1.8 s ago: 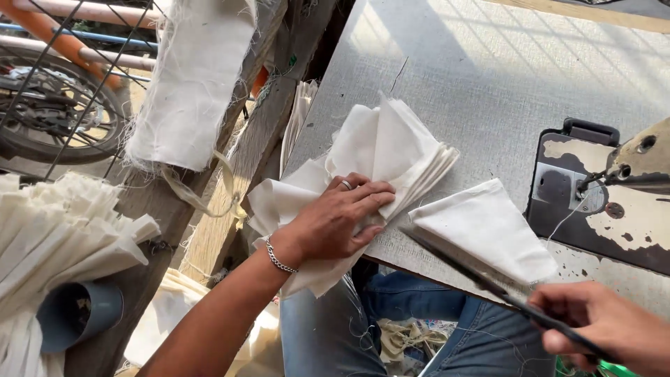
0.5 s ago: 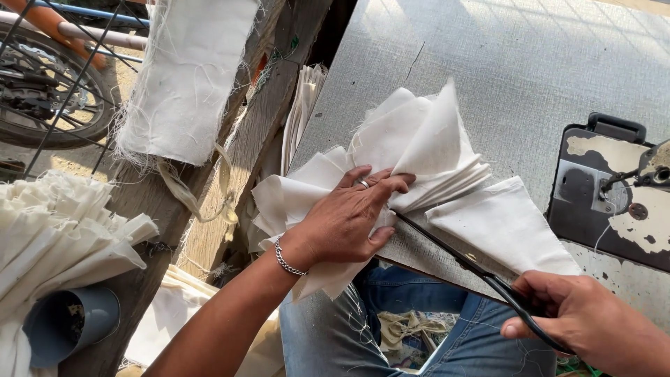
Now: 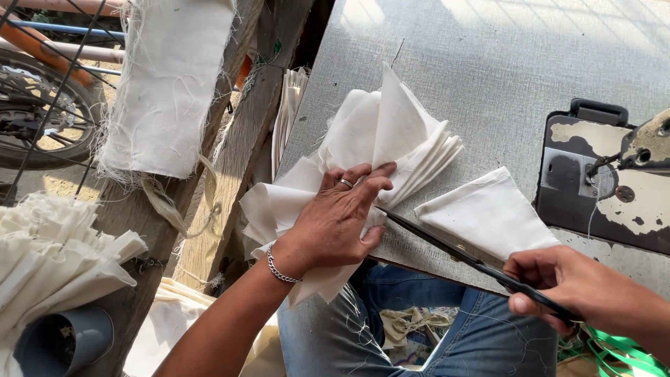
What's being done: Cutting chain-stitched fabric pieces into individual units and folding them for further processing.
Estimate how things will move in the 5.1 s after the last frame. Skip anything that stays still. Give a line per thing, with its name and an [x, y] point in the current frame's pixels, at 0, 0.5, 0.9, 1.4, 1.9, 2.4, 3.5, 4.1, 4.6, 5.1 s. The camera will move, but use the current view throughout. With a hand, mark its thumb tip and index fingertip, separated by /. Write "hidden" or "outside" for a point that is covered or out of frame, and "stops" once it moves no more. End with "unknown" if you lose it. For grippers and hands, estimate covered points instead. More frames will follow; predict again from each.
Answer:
black tailor scissors: [476, 264] [472, 267] [472, 270] [473, 283] [452, 272] [445, 268] [437, 275] [432, 271] [440, 269] [578, 220]
stack of white fabric pieces: [387, 134] [410, 131] [419, 134] [425, 131] [420, 136] [413, 137] [403, 137] [398, 137] [384, 141] [381, 132]
left hand: [375, 232]/[386, 196] [387, 234]/[386, 201] [390, 233]/[388, 191] [386, 220]/[392, 186] [383, 224]/[389, 183] [384, 229]/[385, 178] [385, 239]/[387, 167] [385, 248]/[389, 162] [384, 256]/[388, 162] [391, 235]/[376, 151]
right hand: [502, 302]/[522, 304] [502, 315]/[516, 316] [493, 317]/[503, 317] [498, 329]/[510, 336] [464, 316]/[472, 315] [452, 319]/[490, 313] [441, 328]/[467, 332] [436, 330]/[457, 332] [448, 325]/[482, 326] [568, 280]/[600, 280]

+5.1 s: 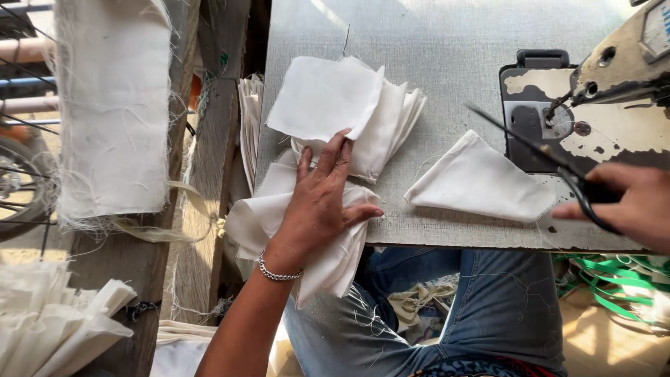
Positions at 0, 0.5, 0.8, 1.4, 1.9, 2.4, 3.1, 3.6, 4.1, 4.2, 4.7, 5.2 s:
black tailor scissors: [550, 159] [531, 113] [537, 110] stops
triangular folded white fabric piece: [476, 181] [476, 181] [476, 181] [476, 181] [476, 181] [476, 181] [476, 181] [476, 181] [487, 212] [491, 175] [314, 13] [353, 103]
stack of white fabric pieces: [351, 113] [368, 107] [375, 115] stops
fanned stack of white fabric pieces: [306, 228] [336, 230] [339, 230] [348, 242] [349, 242] [350, 235] [340, 234] [341, 244] [347, 236] [344, 235] [341, 240] [337, 240]
left hand: [383, 215]/[349, 137] [369, 178]/[355, 138] [353, 177]/[354, 139] [361, 188]/[358, 141] [355, 182]/[365, 142] [356, 172]/[368, 143] [353, 172]/[357, 147] [365, 191]/[370, 141] [354, 199]/[382, 168] [354, 197]/[381, 162] [359, 202]/[383, 170] [362, 199]/[376, 165]
right hand: [554, 217]/[581, 209] [569, 176]/[574, 130] [467, 207]/[455, 203] [377, 228]/[361, 210] [386, 230]/[385, 228] [368, 196]/[367, 192] [329, 198]/[333, 172] [362, 196]/[376, 192] [456, 165]/[456, 162] [458, 128]/[465, 137] outside [390, 122]/[391, 123]

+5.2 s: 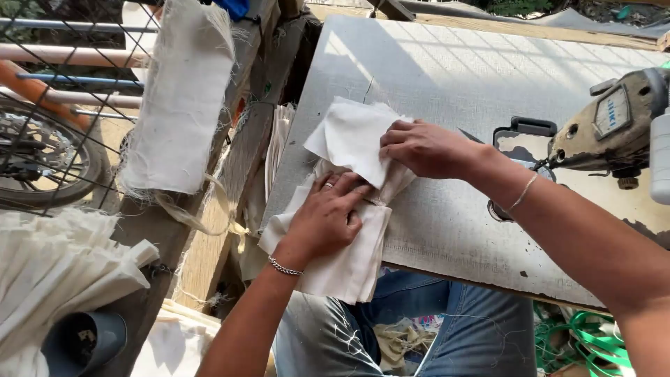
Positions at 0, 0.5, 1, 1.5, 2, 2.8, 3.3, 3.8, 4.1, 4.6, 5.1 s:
stack of white fabric pieces: [372, 152] [368, 153] [422, 131] [425, 129] [410, 130] stops
fanned stack of white fabric pieces: [330, 246] [333, 246] [334, 194] [339, 197] [342, 189] [350, 201] stops
single white fabric piece: hidden hidden hidden hidden hidden [343, 193] [346, 196] [346, 195] [349, 196] [322, 109] [310, 96]
left hand: [356, 215]/[373, 190] [355, 215]/[356, 205] [391, 232]/[376, 195] [363, 202]/[357, 200] [377, 212]/[366, 195] [338, 204]/[339, 186] [342, 188]/[349, 185] [345, 197]/[346, 187] [346, 198]/[352, 190] [312, 116]/[329, 110] [324, 23]/[365, 18]
right hand: [390, 156]/[391, 158] [396, 168]/[391, 171] [415, 184]/[416, 158] [418, 181]/[416, 163] [414, 160]/[412, 152] [426, 178]/[416, 164] [427, 178]/[419, 162] [426, 179]/[420, 162] [426, 179]/[420, 163] [430, 180]/[422, 162] [435, 177]/[425, 160]

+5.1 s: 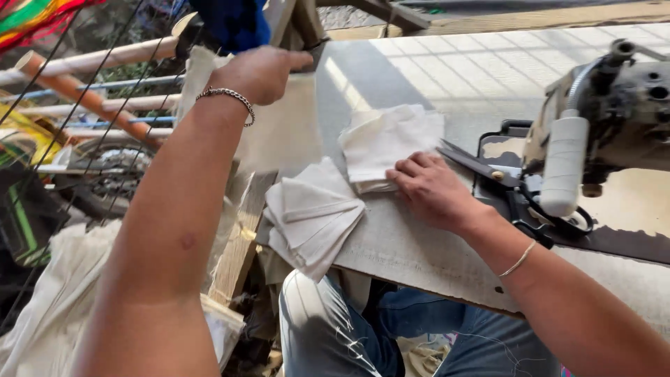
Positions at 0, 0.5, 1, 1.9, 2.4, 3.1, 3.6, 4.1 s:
single white fabric piece: [283, 126] [391, 129] [393, 130] [391, 136] stops
left hand: [263, 71]/[310, 58] [402, 169]/[399, 160] [392, 170]/[396, 169] [321, 226]/[319, 207] [289, 193]/[304, 187] [308, 221]/[309, 189] [252, 185]/[248, 185] [312, 236]/[314, 241]
right hand: [397, 192]/[387, 176] [397, 186]/[399, 184] [392, 189]/[392, 167] [394, 191]/[390, 173] stops

